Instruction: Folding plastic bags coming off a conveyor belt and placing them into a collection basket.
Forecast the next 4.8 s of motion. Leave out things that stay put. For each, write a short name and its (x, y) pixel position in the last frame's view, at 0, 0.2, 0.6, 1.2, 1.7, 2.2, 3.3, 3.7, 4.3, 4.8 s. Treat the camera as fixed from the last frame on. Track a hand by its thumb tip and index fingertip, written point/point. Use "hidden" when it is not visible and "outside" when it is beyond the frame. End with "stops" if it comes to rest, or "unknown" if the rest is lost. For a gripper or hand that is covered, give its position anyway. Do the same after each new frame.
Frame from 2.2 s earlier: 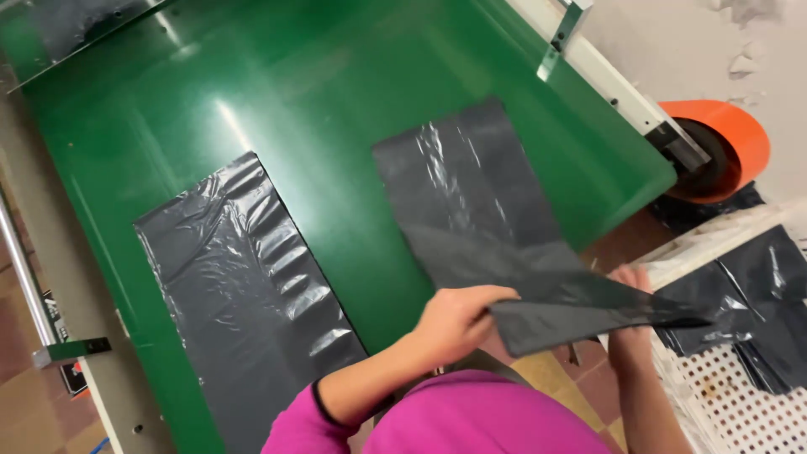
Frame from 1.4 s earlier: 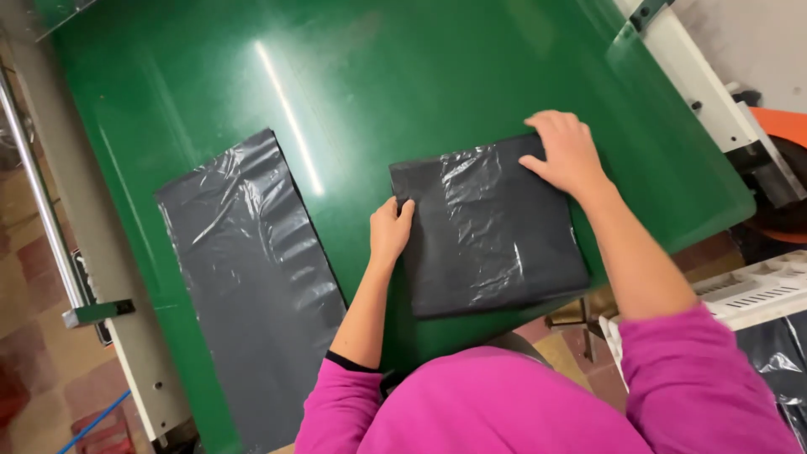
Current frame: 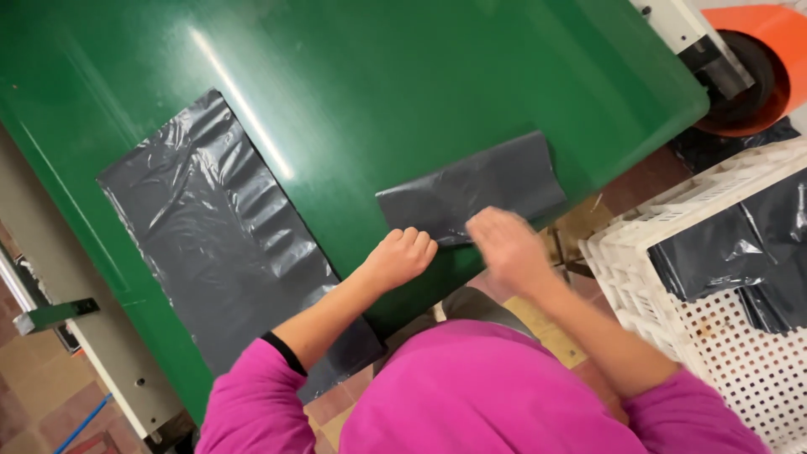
black plastic bag: (473, 192) (475, 200) (484, 193) (498, 176) (490, 174) stops
black plastic bag: (227, 246) (227, 246) (227, 246) (227, 246) (227, 246) (231, 251) (247, 216) (243, 222) (236, 260) (228, 271)
left hand: (424, 254)/(420, 249) (449, 260)/(437, 255) (449, 161)/(443, 188) (448, 168)/(439, 166) (285, 398)/(292, 400) (259, 427)/(266, 425) (108, 215)/(106, 215) (138, 218)/(112, 213) (133, 305)/(170, 280) (212, 340)/(198, 336)
right hand: (482, 248)/(474, 223) (454, 265)/(447, 242) (504, 223)/(497, 217) (449, 188)/(451, 167) (426, 252)/(425, 218) (376, 323)/(370, 324) (224, 120)/(245, 123) (218, 146)/(207, 130) (268, 253)/(249, 253) (274, 281)/(251, 274)

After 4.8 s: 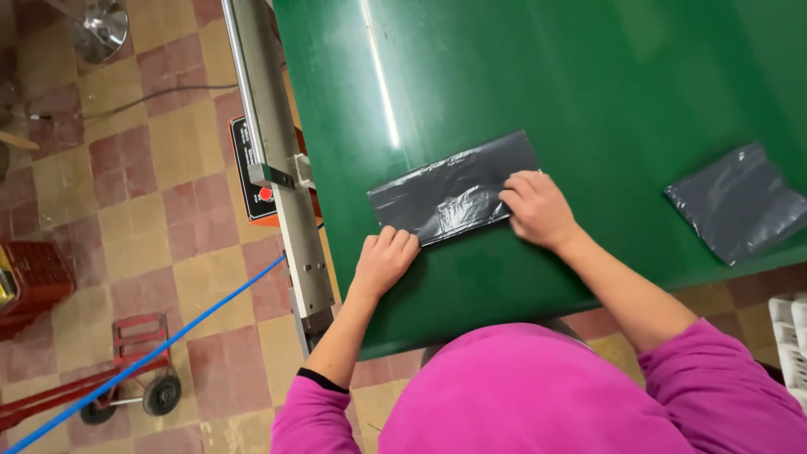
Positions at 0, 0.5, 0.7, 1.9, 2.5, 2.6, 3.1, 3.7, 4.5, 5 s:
black plastic bag: (738, 203) (738, 203) (738, 203) (733, 206) outside outside outside hidden hidden hidden
black plastic bag: (454, 192) (495, 191) (497, 192) (744, 198) outside outside outside outside stops
black plastic bag: hidden hidden hidden hidden hidden hidden outside outside (797, 143) (761, 141)
left hand: (413, 251)/(409, 241) (451, 182)/(462, 202) (470, 180)/(456, 185) (771, 178)/(754, 146) outside outside (719, 281)/(718, 259) (620, 333)/(614, 298) outside (754, 144)/(757, 132)
right hand: (511, 214)/(498, 199) (499, 240)/(493, 235) (524, 210)/(514, 209) (792, 216)/outside outside outside outside (777, 294)/(767, 281) outside outside

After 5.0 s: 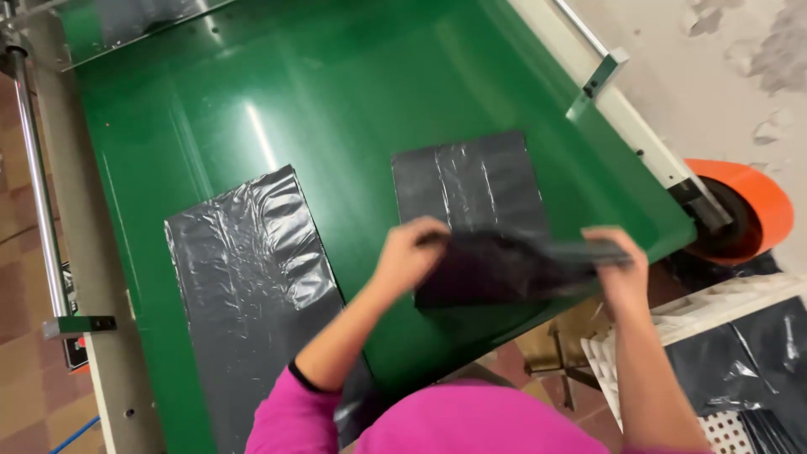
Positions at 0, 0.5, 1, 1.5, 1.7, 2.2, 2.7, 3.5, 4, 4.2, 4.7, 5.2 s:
black plastic bag: (485, 227) (477, 211) (479, 206) (477, 231) (478, 232) (507, 248) (512, 233) (500, 246) stops
black plastic bag: (252, 309) (252, 309) (252, 309) (252, 309) (252, 309) (252, 309) (252, 309) (252, 309) (268, 324) (243, 405) (270, 286) (275, 294)
left hand: (442, 243)/(444, 233) (407, 166)/(400, 168) (457, 191)/(444, 178) (407, 237)/(393, 226) (435, 286)/(427, 262) (474, 224)/(476, 253) (485, 225)/(470, 227) outside outside outside (154, 296)/(160, 289) (184, 282)/(171, 273)
right hand: (591, 244)/(589, 232) (522, 147)/(535, 135) (503, 149)/(501, 141) (534, 252)/(528, 245) (530, 259)/(524, 248) (502, 295)/(497, 292) (507, 251)/(516, 243) (431, 374)/(441, 361) (376, 407)/(373, 402) outside/(367, 452) (295, 222)/(287, 230) (280, 222)/(276, 202)

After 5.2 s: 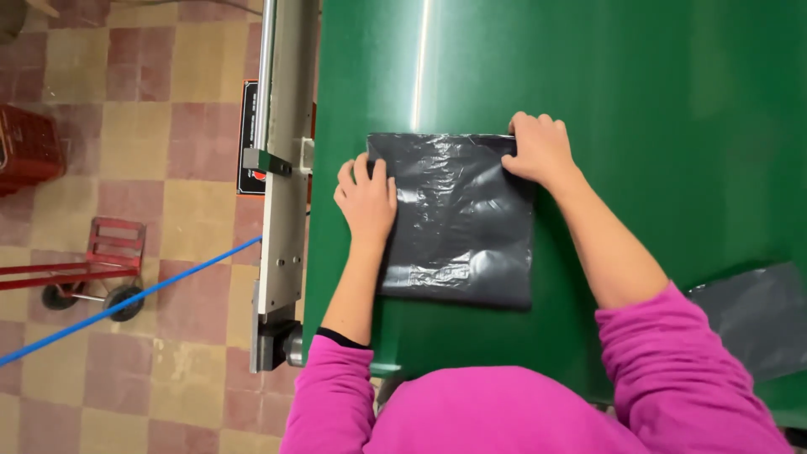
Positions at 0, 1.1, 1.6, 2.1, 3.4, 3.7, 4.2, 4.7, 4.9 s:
black plastic bag: (757, 318) (757, 318) (757, 318) (757, 318) outside outside outside hidden hidden
black plastic bag: (454, 221) (429, 284) (482, 283) (495, 291) outside outside outside outside outside
left hand: (394, 175)/(388, 160) (363, 312)/(364, 301) (451, 252)/(447, 254) (479, 272)/(465, 262) outside outside outside/(803, 451) (591, 404)/(598, 392) (529, 397)/(533, 384)
right hand: (507, 152)/(516, 125) (436, 342)/(423, 311) (496, 313)/(487, 300) (508, 306)/(500, 300) outside outside outside outside outside/(717, 449)

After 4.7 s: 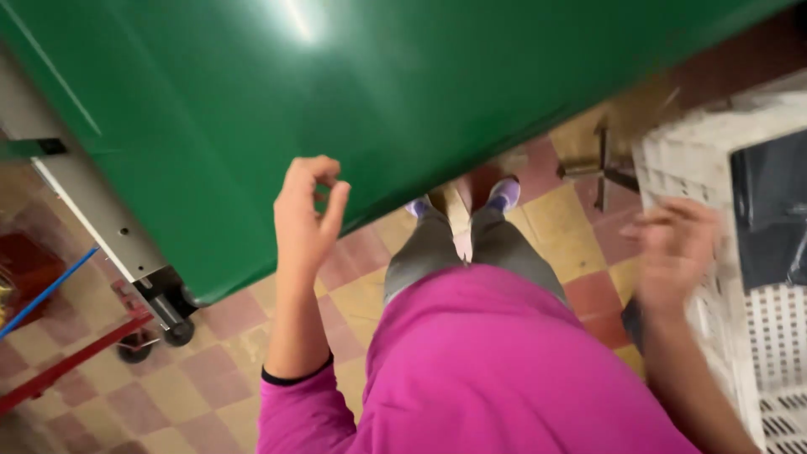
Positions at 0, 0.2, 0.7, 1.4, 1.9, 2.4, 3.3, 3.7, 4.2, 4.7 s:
black plastic bag: (756, 256) (764, 259) (793, 272) (793, 272) (793, 272) (793, 272) (793, 272) (793, 272) hidden hidden
black plastic bag: hidden hidden (581, 4) outside outside outside (462, 5) (490, 15) (530, 1) (521, 6)
left hand: (343, 187)/(332, 171) (289, 217)/(276, 202) (411, 239)/(406, 195) (484, 163)/(512, 116) outside outside (339, 27)/(342, 13) (436, 108)/(430, 100) outside (278, 197)/(217, 172)
right hand: (665, 226)/(678, 208) (581, 173)/(576, 157) (603, 136)/(607, 116) (707, 93)/(778, 43) outside outside (564, 29)/(548, 12) (455, 120)/(437, 75) (572, 24)/(559, 16) (327, 172)/(319, 141)

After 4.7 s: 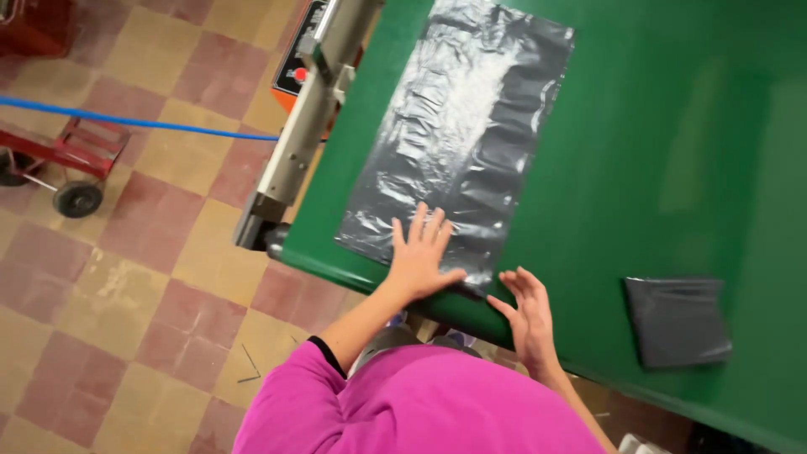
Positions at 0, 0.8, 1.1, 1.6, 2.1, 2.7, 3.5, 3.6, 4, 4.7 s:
black plastic bag: (456, 145) (446, 145) (469, 188) (493, 176) (493, 169) (471, 200) (466, 199) (466, 201) (473, 192) (489, 219)
left hand: (467, 272)/(448, 221) (427, 269)/(435, 243) (364, 257)/(369, 248) (465, 74)/(460, 74) (483, 119)/(479, 110) (407, 146)/(407, 135) (411, 158)/(424, 156) (402, 156)/(415, 150) (421, 206)/(424, 193) (436, 246)/(439, 244)
right hand: (535, 300)/(529, 273) (467, 261)/(462, 243) (501, 300)/(505, 293) (577, 141)/(591, 130) (561, 117)/(569, 109) (524, 220)/(525, 212) (522, 234)/(520, 226) (518, 237)/(516, 229) (510, 235)/(514, 233) (443, 257)/(449, 236)

